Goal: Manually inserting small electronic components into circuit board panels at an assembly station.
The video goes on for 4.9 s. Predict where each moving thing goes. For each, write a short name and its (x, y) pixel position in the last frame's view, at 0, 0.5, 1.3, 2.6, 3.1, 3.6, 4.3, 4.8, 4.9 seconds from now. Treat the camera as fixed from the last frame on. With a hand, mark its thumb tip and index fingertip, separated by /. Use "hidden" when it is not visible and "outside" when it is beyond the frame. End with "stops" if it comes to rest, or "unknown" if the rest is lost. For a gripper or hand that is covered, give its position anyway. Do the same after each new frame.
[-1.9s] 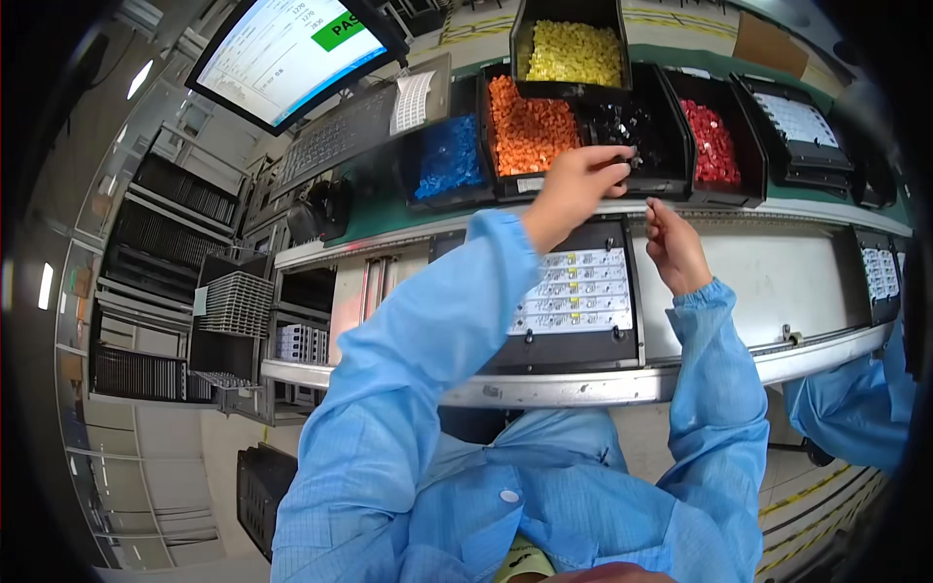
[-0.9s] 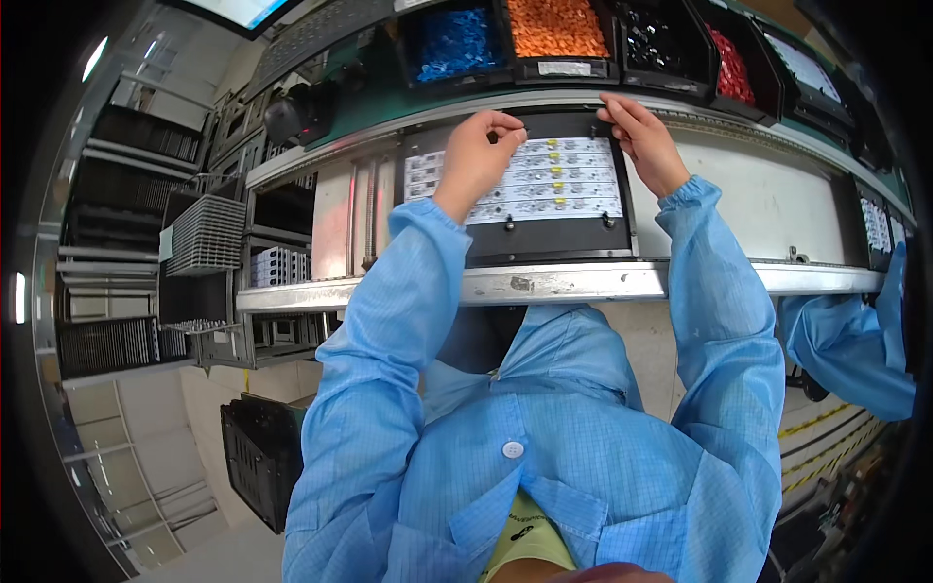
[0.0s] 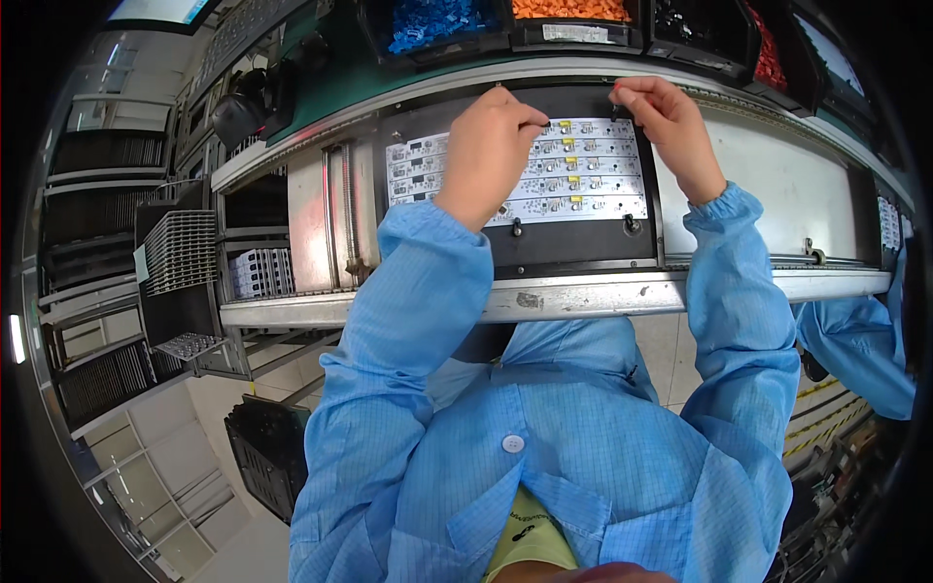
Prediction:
small red component: (614, 96) (584, 119) stops
left hand: (535, 127)/(537, 123) (515, 108)/(518, 91) (528, 137)/(535, 116) (508, 108)/(525, 104) (519, 117)/(533, 111) (515, 124)/(520, 111) (519, 126)/(524, 107) (523, 139)/(529, 123) (525, 147)/(528, 125)
right hand: (622, 93)/(613, 84) (598, 122)/(598, 111) (633, 91)/(619, 71) (621, 86)/(595, 74) (612, 85)/(588, 82) (605, 126)/(600, 116) (603, 136)/(599, 124) (608, 135)/(606, 125) (619, 95)/(610, 86)

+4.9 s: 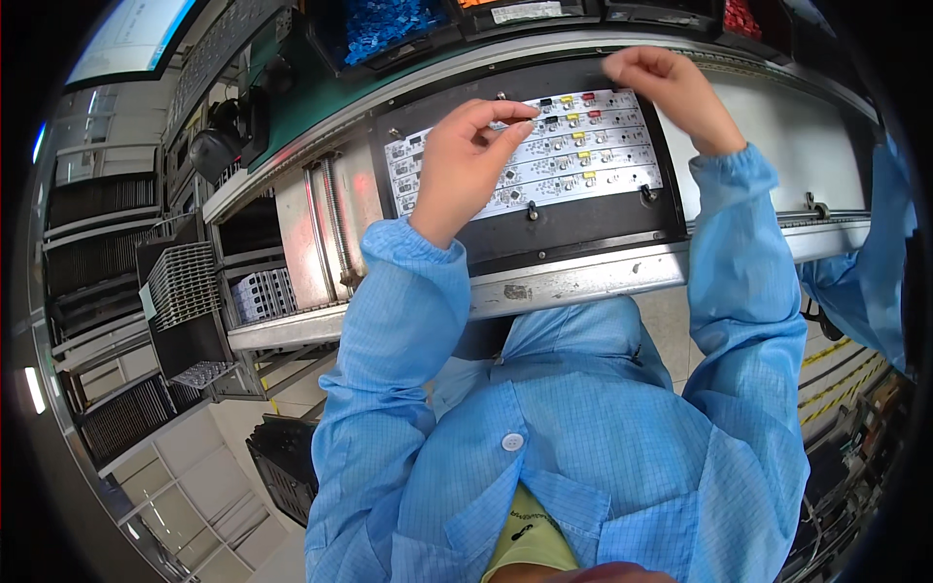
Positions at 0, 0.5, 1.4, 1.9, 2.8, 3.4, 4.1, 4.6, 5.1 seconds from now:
black carrier tray with white circuit boards: (523, 160) (515, 160) (564, 156) stops
small black component: hidden (545, 118) (566, 137) (594, 140) stops
small black component: hidden hidden hidden hidden hidden (567, 137) (594, 155) stops
small red component: hidden hidden hidden (620, 83) (606, 130) (633, 137) stops
left hand: (526, 133)/(527, 111) (509, 130)/(509, 117) (534, 145)/(536, 139) (479, 136)/(483, 123) (493, 155)/(495, 137) (526, 157)/(529, 136) (550, 163)/(550, 156) (553, 164)/(559, 158) (549, 168)/(559, 156)
right hand: (613, 71)/(603, 64) (621, 62)/(601, 49) (644, 55)/(620, 50) (612, 84)/(593, 75) (598, 132)/(592, 120) (605, 120)/(584, 99) (613, 76)/(591, 82) (615, 76)/(584, 77) (598, 100)/(578, 94)

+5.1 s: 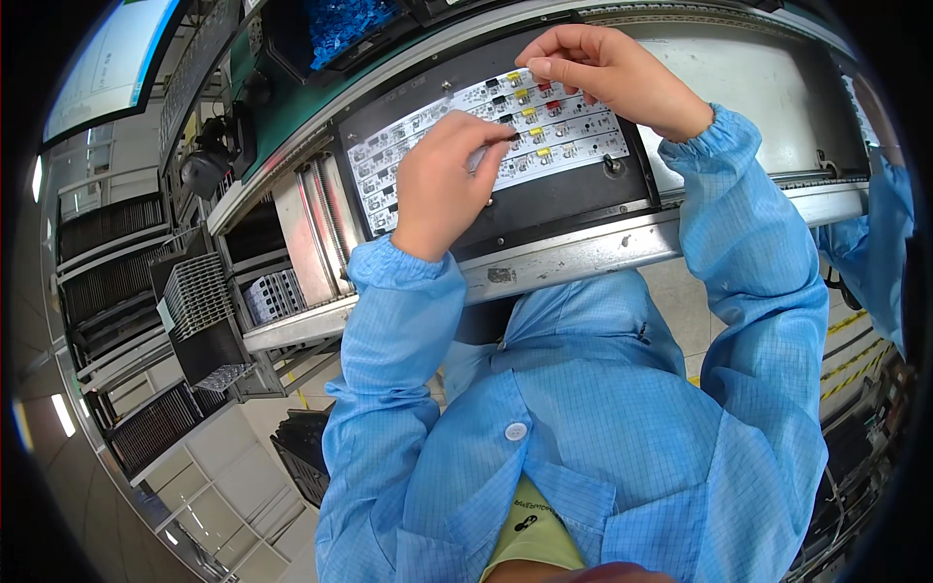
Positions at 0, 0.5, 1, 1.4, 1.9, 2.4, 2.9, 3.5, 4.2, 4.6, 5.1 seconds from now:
small red component: hidden (519, 83) (549, 92) (554, 100) (564, 100) (569, 106) (573, 110) (577, 121) stops
left hand: (500, 149)/(509, 135) (464, 121)/(466, 91) (481, 124)/(489, 123) (464, 125)/(479, 104) (460, 130)/(467, 97) (484, 136)/(492, 111) (486, 138)/(493, 118) (484, 140)/(495, 121) (484, 143)/(495, 129) stops
right hand: (541, 67)/(522, 64) (533, 90)/(521, 84) (558, 95)/(552, 86) (564, 101)/(560, 92) (574, 97)/(570, 87) (582, 105)/(576, 96) (586, 110)/(584, 102) (583, 118)/(583, 111) (583, 117)/(583, 109) (586, 117)/(583, 107) (592, 121)/(592, 112)

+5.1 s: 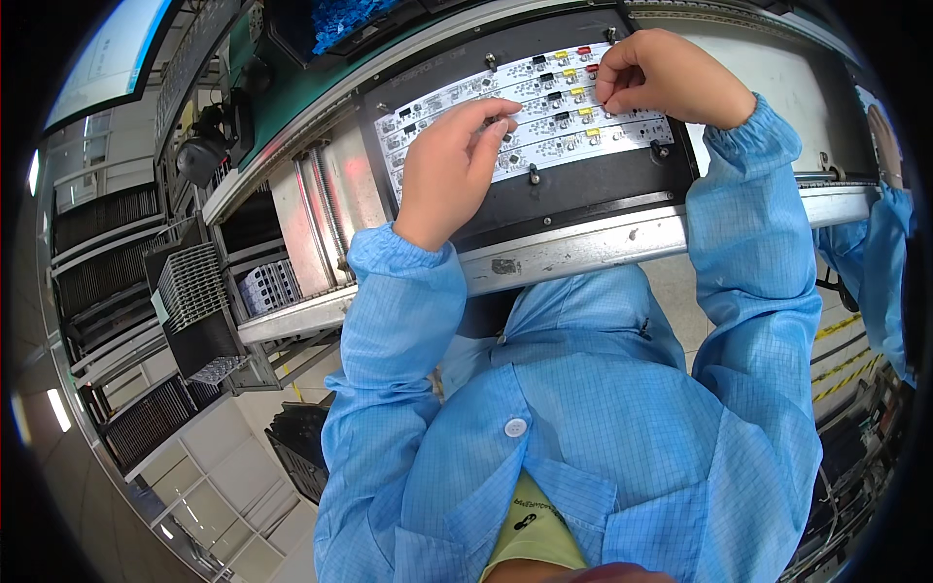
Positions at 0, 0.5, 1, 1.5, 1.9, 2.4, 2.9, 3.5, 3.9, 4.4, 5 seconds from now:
small black component: hidden (500, 121) (537, 102) (523, 76) (542, 102) (582, 131) (588, 134) (585, 136) (592, 138) (586, 130) (586, 130)
small red component: hidden hidden hidden hidden hidden hidden hidden hidden hidden outside (664, 56)
left hand: (503, 128)/(512, 113) (509, 130)/(511, 99) (535, 119)/(534, 105) (527, 91)/(522, 76) (542, 116)/(540, 100) (576, 139)/(577, 130) (584, 136)/(585, 134) (574, 160)/(587, 144) (583, 159)/(597, 137) (588, 214)/(603, 201) (426, 26)/(430, 1)
right hand: (611, 106)/(612, 97) (609, 103)/(618, 89) (615, 99)/(621, 94) (620, 96)/(621, 85) (621, 103)/(624, 93) (624, 47)/(620, 51) (623, 45)/(620, 48) (625, 22)/(625, 12) outside outside (677, 67)/(670, 56)

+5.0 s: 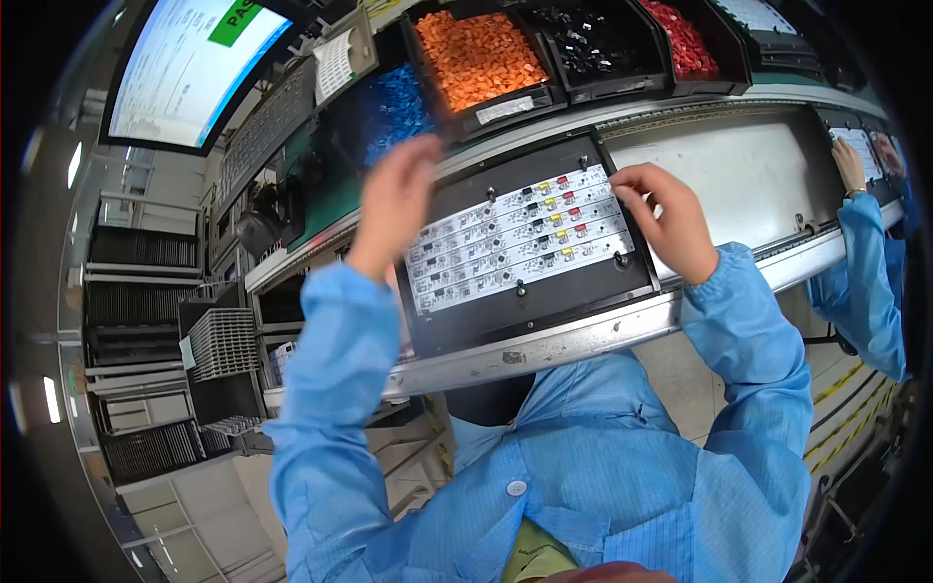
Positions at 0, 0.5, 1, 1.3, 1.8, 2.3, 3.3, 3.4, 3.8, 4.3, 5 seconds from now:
small red component: (612, 185) (630, 191) (584, 245) (586, 245) (588, 243) (578, 249) hidden hidden hidden hidden hidden
small blue component: hidden hidden hidden hidden (442, 195) (421, 201) (421, 227) (428, 226) (435, 223) stops
small orange component: hidden hidden hidden hidden hidden hidden (504, 154) (507, 151) (496, 161) (482, 175) (467, 198)
left hand: (431, 171)/(435, 146) (436, 88)/(427, 79) (391, 87)/(390, 82) (384, 94)/(385, 91) (443, 195)/(459, 178) (434, 202)/(447, 183) (429, 228)/(427, 220) (436, 228)/(435, 223) (441, 219)/(443, 217) (417, 218)/(415, 196) (414, 209)/(430, 205)
right hand: (625, 192)/(619, 183) (636, 198)/(627, 181) (598, 247)/(597, 238) (597, 247)/(596, 240) (608, 245)/(600, 237) (531, 156)/(524, 143) (503, 137)/(482, 147) (514, 146)/(495, 157) (500, 165)/(499, 177) (482, 165)/(469, 169) (473, 201)/(476, 191)

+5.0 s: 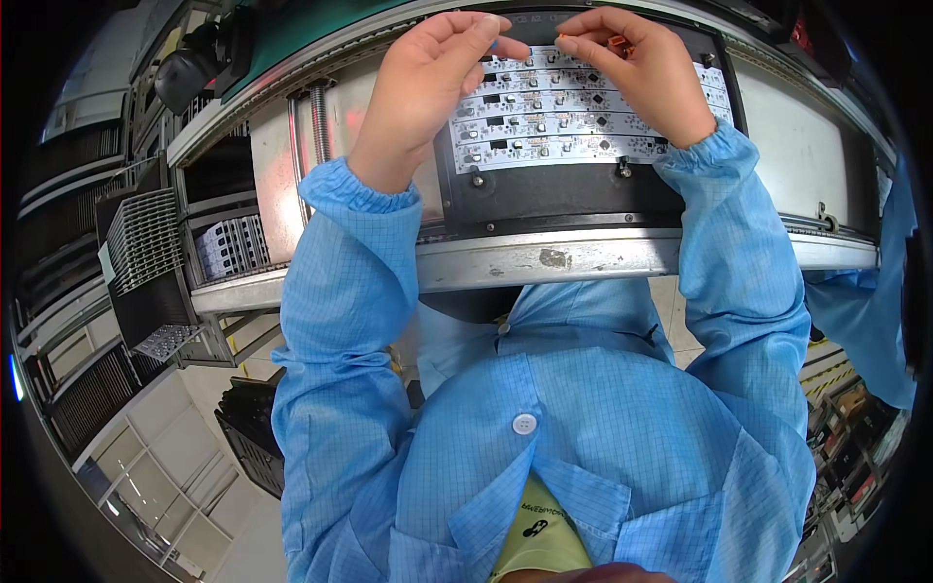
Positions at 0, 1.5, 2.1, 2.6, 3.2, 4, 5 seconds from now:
small blue component: hidden (497, 35) (500, 40) (499, 40) (497, 36) (499, 36) (568, 46)
small orange component: (560, 39) (560, 51) (559, 49) (562, 47) (574, 46) (581, 45) (608, 48)
left hand: (487, 27)/(505, 31) (503, 43)/(507, 25) (509, 51)/(518, 36) (511, 53)/(524, 37) (508, 48)/(518, 33) (511, 48)/(519, 34) (571, 53)/(563, 42)
right hand: (572, 46)/(573, 36) (576, 55)/(572, 40) (576, 54)/(572, 39) (579, 53)/(583, 44) (591, 50)/(593, 43) (597, 48)/(599, 40) (732, 48)/(700, 8)

